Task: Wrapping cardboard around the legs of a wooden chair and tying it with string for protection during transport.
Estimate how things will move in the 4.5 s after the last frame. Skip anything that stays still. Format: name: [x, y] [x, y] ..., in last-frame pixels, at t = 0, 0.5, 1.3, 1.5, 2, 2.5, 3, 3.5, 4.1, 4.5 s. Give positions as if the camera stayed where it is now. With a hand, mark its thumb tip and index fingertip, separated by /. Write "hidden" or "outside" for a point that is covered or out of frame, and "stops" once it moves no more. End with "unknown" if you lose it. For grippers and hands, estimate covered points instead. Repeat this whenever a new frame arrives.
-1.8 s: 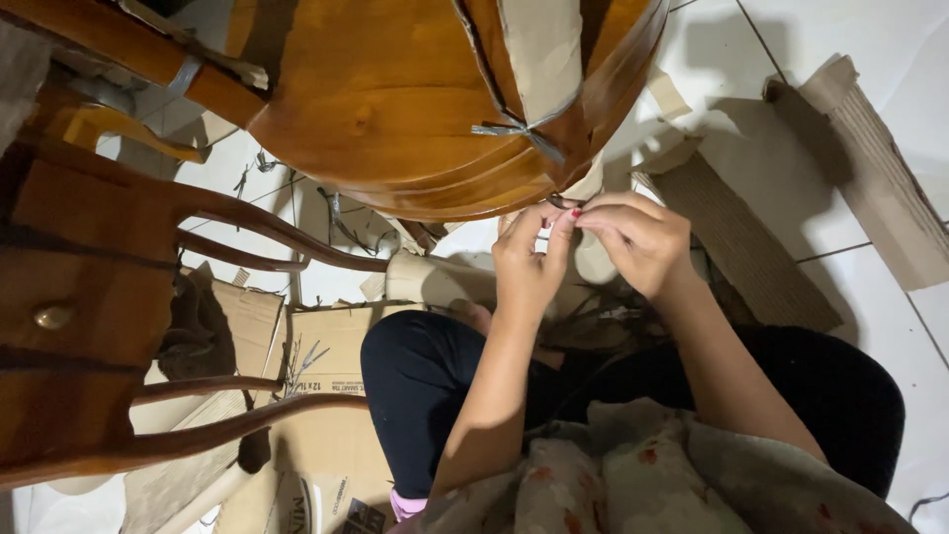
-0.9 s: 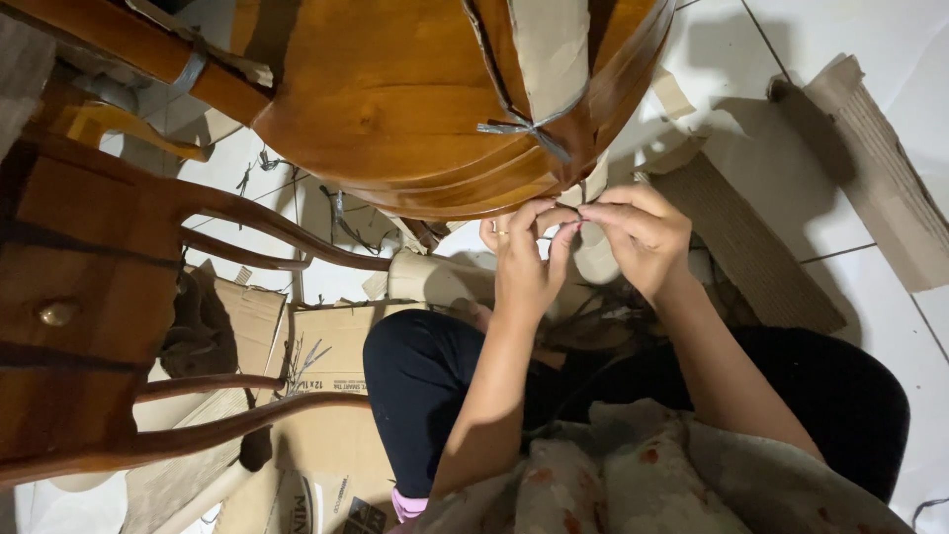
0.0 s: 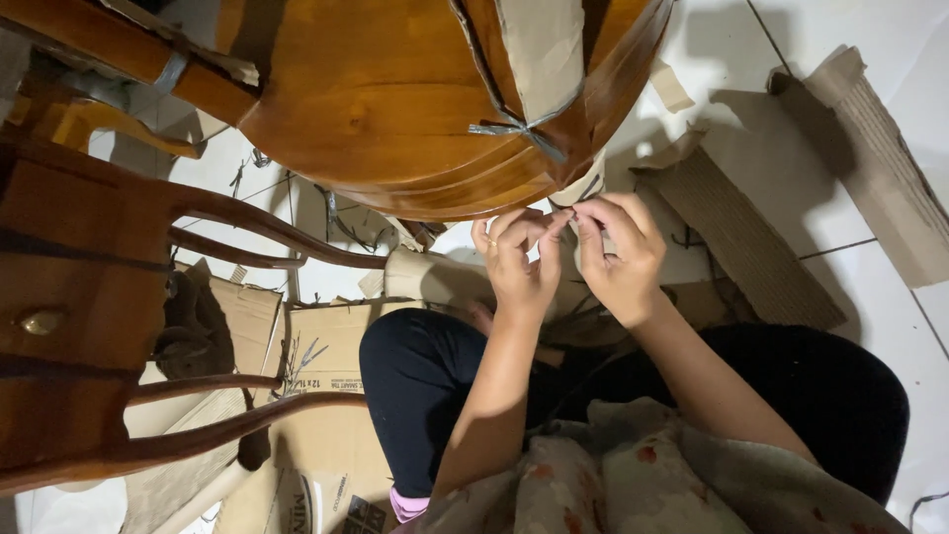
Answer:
gray plastic string: [572, 208] [569, 215] [571, 216] [567, 216] [563, 222] [566, 221] [567, 214] [562, 224] [564, 208] [571, 213]
left hand: [558, 222]/[543, 234] [564, 217]/[528, 219] [566, 224]/[529, 208] [559, 228]/[518, 210] [557, 230]/[521, 222] [516, 247]/[500, 269] [560, 221]/[560, 216] [552, 234]/[554, 235] [542, 209]/[535, 215] [546, 269]/[538, 255]
right hand: [586, 208]/[575, 208] [579, 216]/[579, 219] [574, 220]/[573, 222] [571, 224]/[571, 224] [569, 225]/[571, 223] [573, 214]/[578, 216] [575, 210]/[578, 215] [566, 218]/[575, 217] [627, 198]/[647, 202] [663, 304]/[658, 301]

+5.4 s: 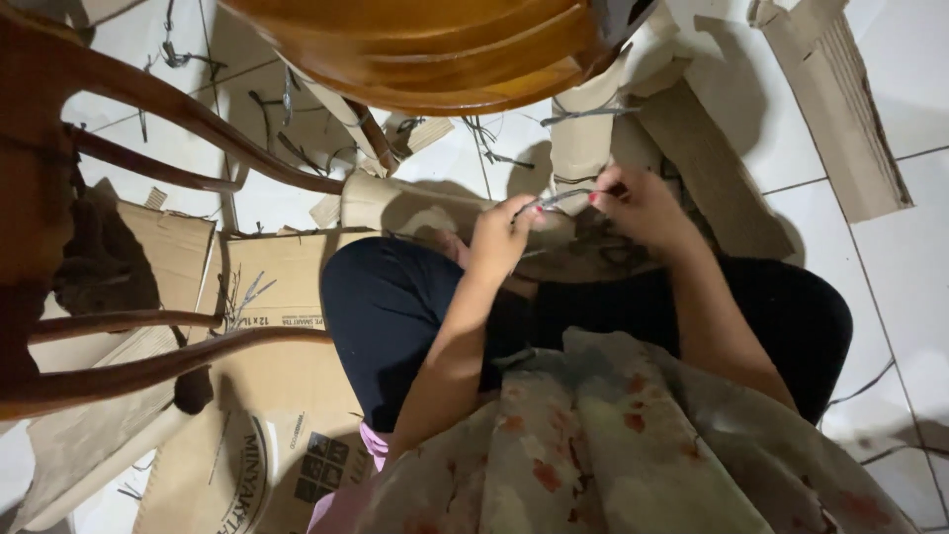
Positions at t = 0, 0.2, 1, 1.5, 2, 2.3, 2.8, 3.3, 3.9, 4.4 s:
gray plastic string: [564, 194] [567, 187] [560, 203] [582, 192] [687, 143] [730, 119] [629, 102] [583, 120] [580, 176] [584, 183]
left hand: [537, 208]/[540, 202] [523, 205]/[528, 203] [548, 207]/[553, 200] [570, 217]/[560, 189] [540, 195]/[497, 229] [508, 185]/[487, 226] [526, 173]/[478, 119] [518, 162]/[525, 168] [580, 185]/[584, 190] [580, 182]/[596, 177]
right hand: [594, 200]/[597, 191] [615, 187]/[618, 183] [553, 212]/[551, 194] [605, 189]/[603, 180] [750, 150]/[754, 144] [793, 125]/[791, 117] [673, 105]/[676, 101] [624, 122]/[619, 115] [572, 195]/[573, 186] [581, 209]/[574, 201]

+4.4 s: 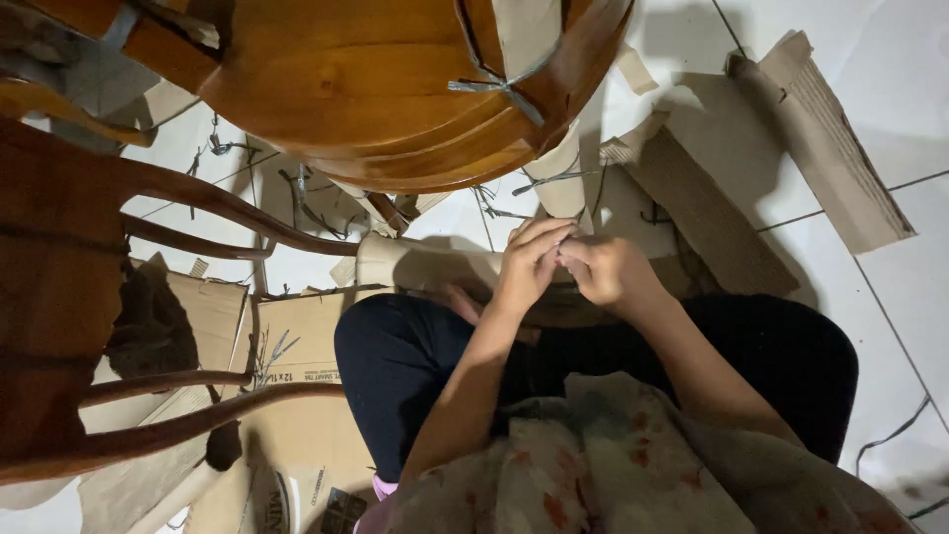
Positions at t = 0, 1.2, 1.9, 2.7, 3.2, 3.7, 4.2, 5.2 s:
gray plastic string: [566, 237] [566, 235] [557, 257] [535, 233] [556, 216] [581, 215] [554, 235] [538, 228]
left hand: [561, 237]/[575, 232] [556, 239]/[571, 245] [557, 246]/[568, 256] [530, 220]/[532, 222] [543, 220]/[537, 214] [561, 221]/[558, 226] [557, 229]/[562, 221] [549, 223]/[550, 222]
right hand: [568, 261]/[561, 254] [571, 243]/[565, 239] [566, 231]/[569, 248] [561, 249]/[556, 254] [592, 223]/[587, 232] [604, 200]/[595, 223] [564, 246]/[552, 254] [563, 226]/[560, 224]

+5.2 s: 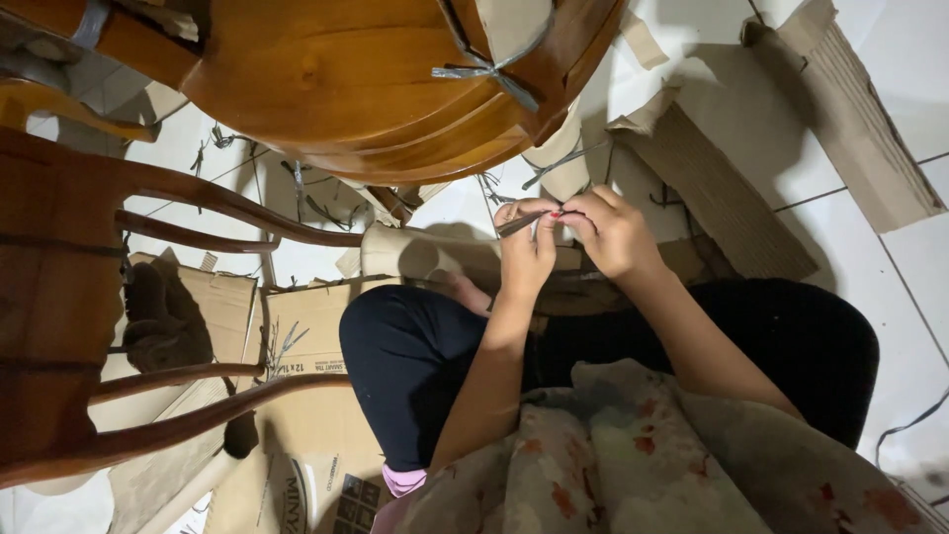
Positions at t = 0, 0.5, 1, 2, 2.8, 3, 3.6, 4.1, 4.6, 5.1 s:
gray plastic string: [543, 217] [562, 208] [562, 206] [560, 214] [560, 204] [563, 201] [532, 188] stops
gray plastic string: hidden hidden hidden hidden hidden hidden hidden [568, 248] [593, 231] [573, 227]
left hand: [553, 212]/[554, 210] [560, 226]/[540, 214] [556, 220]/[536, 209] [555, 217]/[539, 212] [523, 204]/[513, 220] [523, 200]/[513, 217] [546, 251]/[529, 240] [552, 265]/[555, 248] [555, 255]/[566, 261] [554, 248]/[554, 215]
right hand: [567, 215]/[565, 212] [566, 209]/[567, 206] [566, 215]/[565, 212] [567, 217]/[564, 214] [600, 204]/[597, 209] [606, 197]/[599, 199] [616, 256]/[625, 259] [579, 262]/[591, 266] [631, 217]/[627, 220] [562, 229]/[588, 218]

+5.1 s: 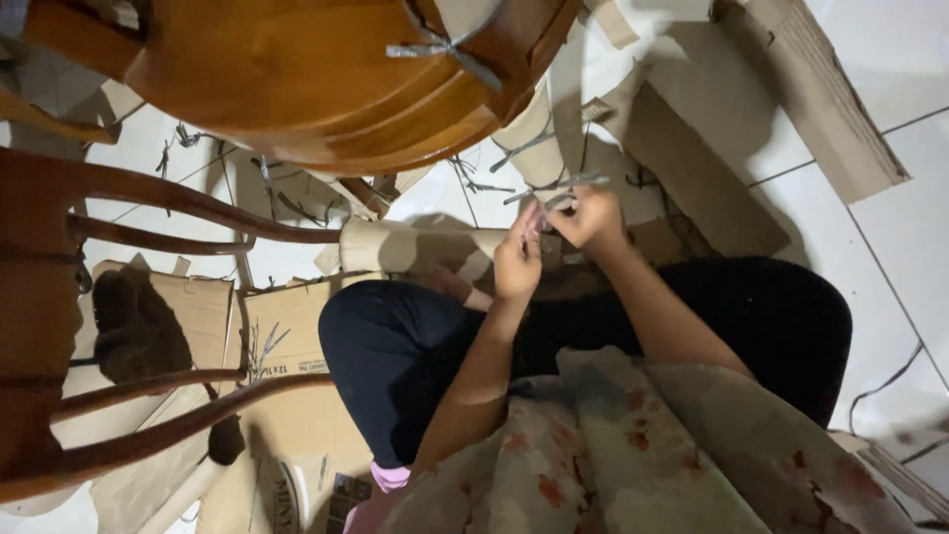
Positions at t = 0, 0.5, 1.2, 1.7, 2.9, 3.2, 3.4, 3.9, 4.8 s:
gray plastic string: [552, 208] [549, 208] [493, 200] [558, 210] [575, 194] [606, 174] [615, 157] [555, 145] [542, 170]
left hand: [533, 229]/[532, 196] [534, 223]/[522, 186] [491, 211]/[493, 182] [517, 226]/[520, 238] [507, 222]/[512, 241] [501, 228]/[510, 229] [493, 223]/[503, 220] [492, 208]/[478, 194] [498, 204]/[499, 199]
right hand: [541, 210]/[567, 197] [525, 194]/[552, 200] [502, 188]/[512, 169] [603, 177]/[615, 197] [621, 177]/[625, 180] [687, 169]/[672, 181] [678, 148]/[661, 143] [597, 141]/[586, 141] [561, 161]/[548, 164]

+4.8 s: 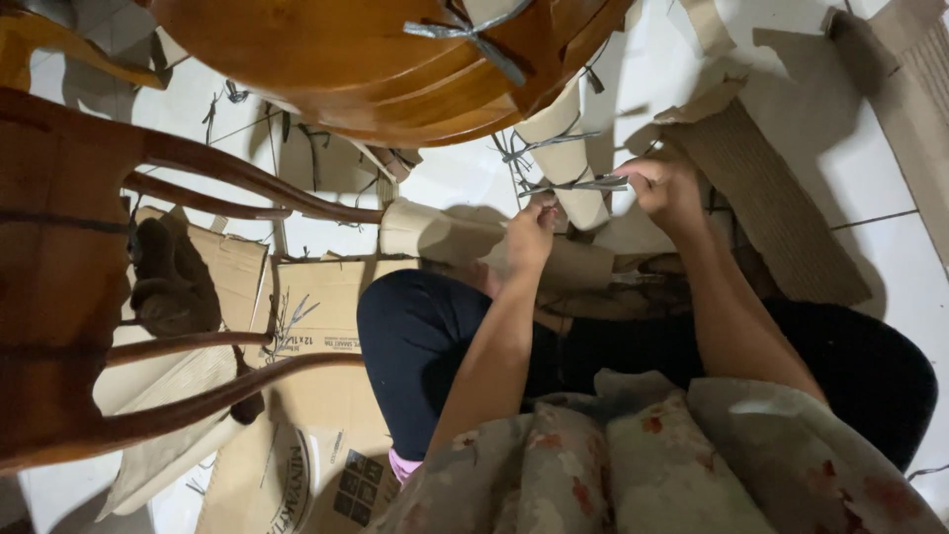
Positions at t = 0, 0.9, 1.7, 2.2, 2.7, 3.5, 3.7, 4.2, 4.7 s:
gray plastic string: [605, 182] [607, 224] [592, 241] [606, 246] [600, 250] [681, 181] [653, 167] [619, 180] [607, 191]
left hand: [550, 211]/[552, 205] [566, 259]/[573, 252] [583, 251]/[595, 241] [583, 259]/[606, 256] [587, 249]/[596, 242] [562, 233]/[549, 211] [558, 232]/[543, 211] [550, 231]/[532, 211] [549, 208]/[534, 187]
right hand: [630, 178]/[615, 180] [616, 219]/[611, 211] [593, 255]/[595, 257] [612, 237]/[606, 239] [593, 268]/[585, 242] [727, 185]/[721, 181] [702, 163]/[695, 176] [633, 176]/[620, 166] [610, 179]/[602, 177]

